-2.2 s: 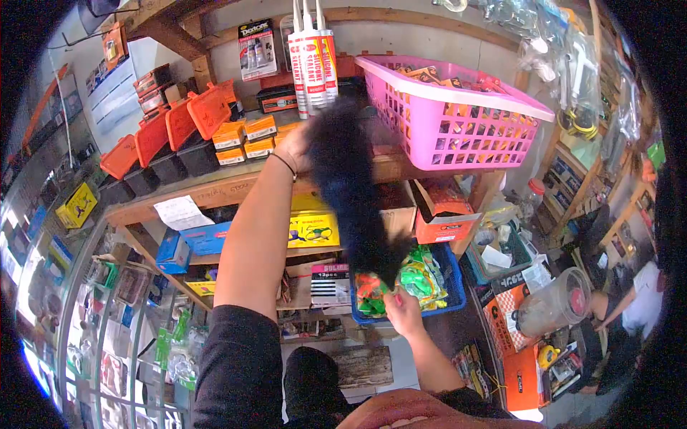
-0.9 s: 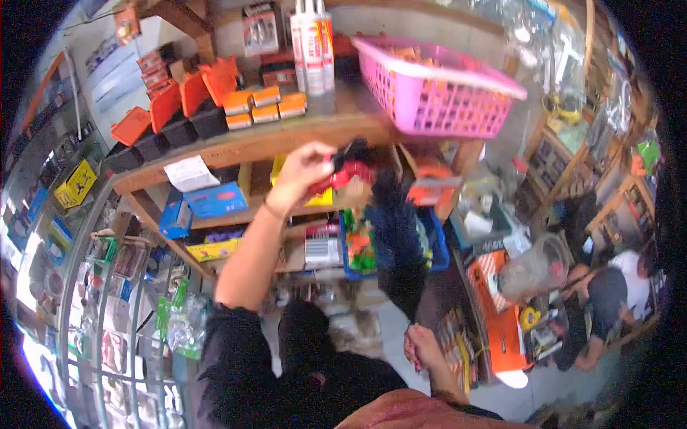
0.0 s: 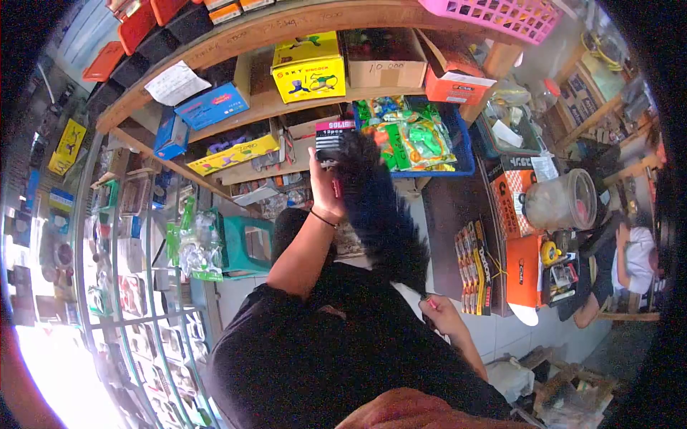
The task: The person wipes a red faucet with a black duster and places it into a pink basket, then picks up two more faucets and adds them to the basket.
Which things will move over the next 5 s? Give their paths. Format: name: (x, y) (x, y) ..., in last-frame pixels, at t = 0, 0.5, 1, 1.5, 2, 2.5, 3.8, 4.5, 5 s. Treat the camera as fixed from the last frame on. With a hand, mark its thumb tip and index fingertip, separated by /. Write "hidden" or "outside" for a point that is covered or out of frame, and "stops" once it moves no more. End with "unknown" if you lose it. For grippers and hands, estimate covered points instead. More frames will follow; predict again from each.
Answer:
black feather duster with pink handle: (382, 220) (351, 210) (340, 192) (352, 183) (391, 171) (365, 165) (399, 169) (360, 178) (348, 180)
red faucet with black handle: (336, 178) (357, 146) (295, 119) (306, 118) (324, 111) (320, 119) (341, 113) (350, 105) (335, 112)
left hand: (306, 147)/(362, 137) (315, 126)/(363, 125) (291, 93)/(329, 90) (284, 90)/(327, 86) (289, 101)/(324, 79) (300, 94)/(329, 84) (307, 99)/(349, 82) (305, 95)/(349, 91) (313, 96)/(351, 97)
right hand: (420, 302)/(425, 313) (380, 291)/(385, 302) (310, 270)/(315, 283) (332, 257)/(338, 267) (363, 256)/(369, 266) (370, 252)/(379, 263) (378, 256)/(383, 267) (374, 266)/(380, 277) (373, 260)/(379, 270)

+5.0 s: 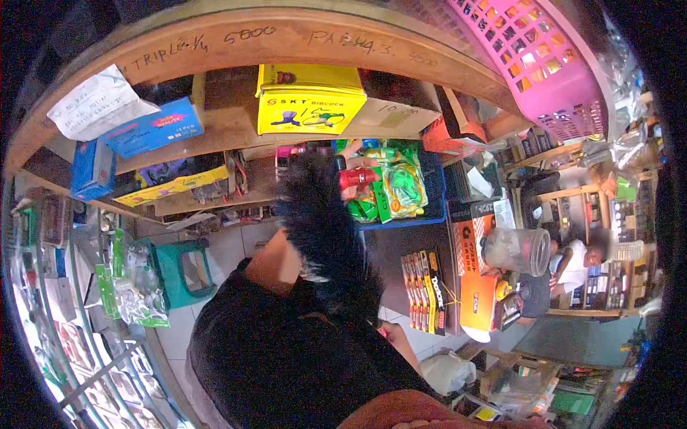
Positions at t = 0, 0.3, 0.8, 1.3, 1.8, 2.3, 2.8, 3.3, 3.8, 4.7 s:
black feather duster with pink handle: (331, 238) (336, 232) (340, 227) (341, 216) (340, 215) (361, 208) (375, 204) (351, 211) (326, 230) (338, 222)
red faucet with black handle: (350, 178) (364, 168) (374, 169) (374, 155) (370, 154) (322, 172) (326, 169) (299, 188) (345, 172) (361, 175)
left hand: (328, 153)/(366, 154) (303, 139)/(355, 144) (353, 137)/(389, 135) (357, 129)/(391, 118) (311, 118)/(378, 114) (277, 132)/(344, 112) (267, 142)/(328, 120) (247, 153)/(319, 127) (265, 150)/(348, 135) (259, 165)/(343, 137)
right hand: (371, 332)/(375, 338) (376, 324)/(380, 332) (383, 318)/(385, 322) (378, 310)/(382, 315) (375, 305)/(379, 309) (384, 304)/(387, 308) (384, 304)/(387, 309) (382, 306)/(386, 311) (379, 311)/(381, 316) (380, 315)/(384, 319)

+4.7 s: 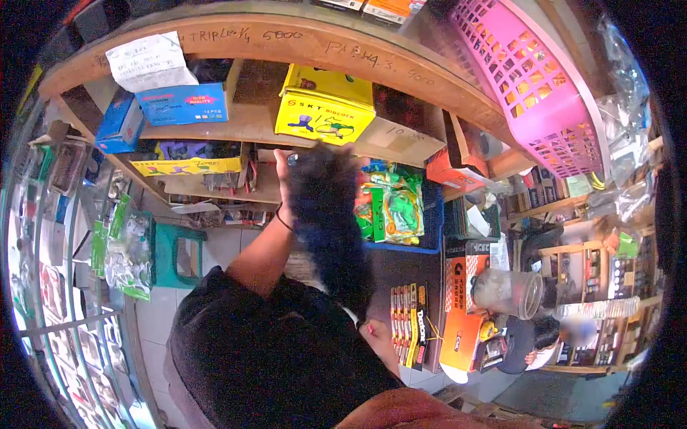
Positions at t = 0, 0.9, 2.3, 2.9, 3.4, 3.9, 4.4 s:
black feather duster with pink handle: (333, 231) (337, 232) (320, 242) (325, 238) (365, 230) (341, 232) (330, 234)
red faucet with black handle: (357, 178) hidden (335, 177) (344, 179) (318, 185) (333, 181) (351, 176)

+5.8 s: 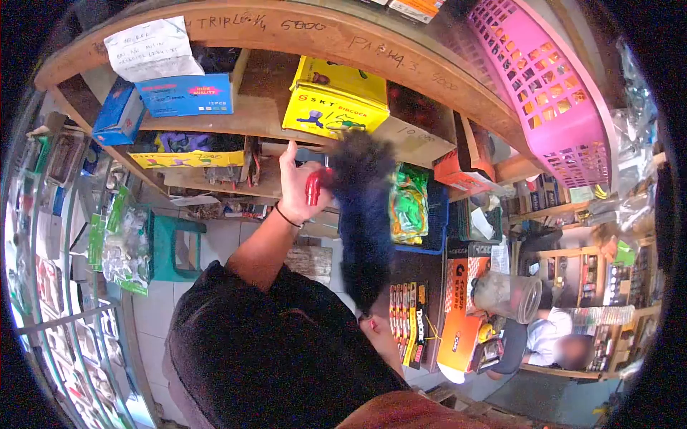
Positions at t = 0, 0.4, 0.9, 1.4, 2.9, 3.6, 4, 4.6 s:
black feather duster with pink handle: (365, 223) (319, 237) (366, 227) (342, 230) (354, 223) (319, 233) (319, 168) (390, 129)
red faucet with black handle: (321, 178) (340, 174) (320, 181) (362, 182) (311, 190) (340, 182) (290, 193) (312, 268)
left hand: (277, 137)/(350, 138) (283, 130)/(361, 135) (277, 142)/(352, 144) (261, 151)/(334, 141) (264, 152)/(333, 150) (319, 156)/(349, 151) (252, 151)/(292, 128) (274, 229)/(334, 233)
right hand: (358, 322)/(361, 328) (357, 322)/(362, 328) (357, 323)/(361, 329) (354, 326)/(357, 328) (355, 321)/(356, 326) (355, 325)/(360, 327) (368, 283)/(376, 283) (398, 172)/(393, 186)

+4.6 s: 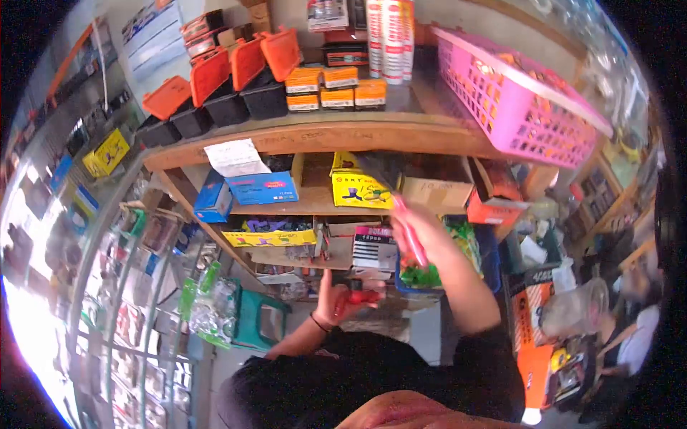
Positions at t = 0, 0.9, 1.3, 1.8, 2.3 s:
black feather duster with pink handle: (384, 182) (357, 169) stops
red faucet with black handle: (356, 297) (369, 331) (411, 320) (411, 320) (431, 315)
brown cardboard box of faucets: (436, 182) (436, 182) (436, 182) (443, 180) (438, 198)
left hand: (324, 265)/(375, 272) (354, 306)/(375, 313) (416, 299)/(415, 299) (451, 193)/(447, 176) (434, 239)/(432, 230)
right hand: (398, 210)/(400, 222) (373, 347)/(369, 322) (406, 327)/(419, 309) (404, 327)/(409, 315) (427, 315)/(427, 306)

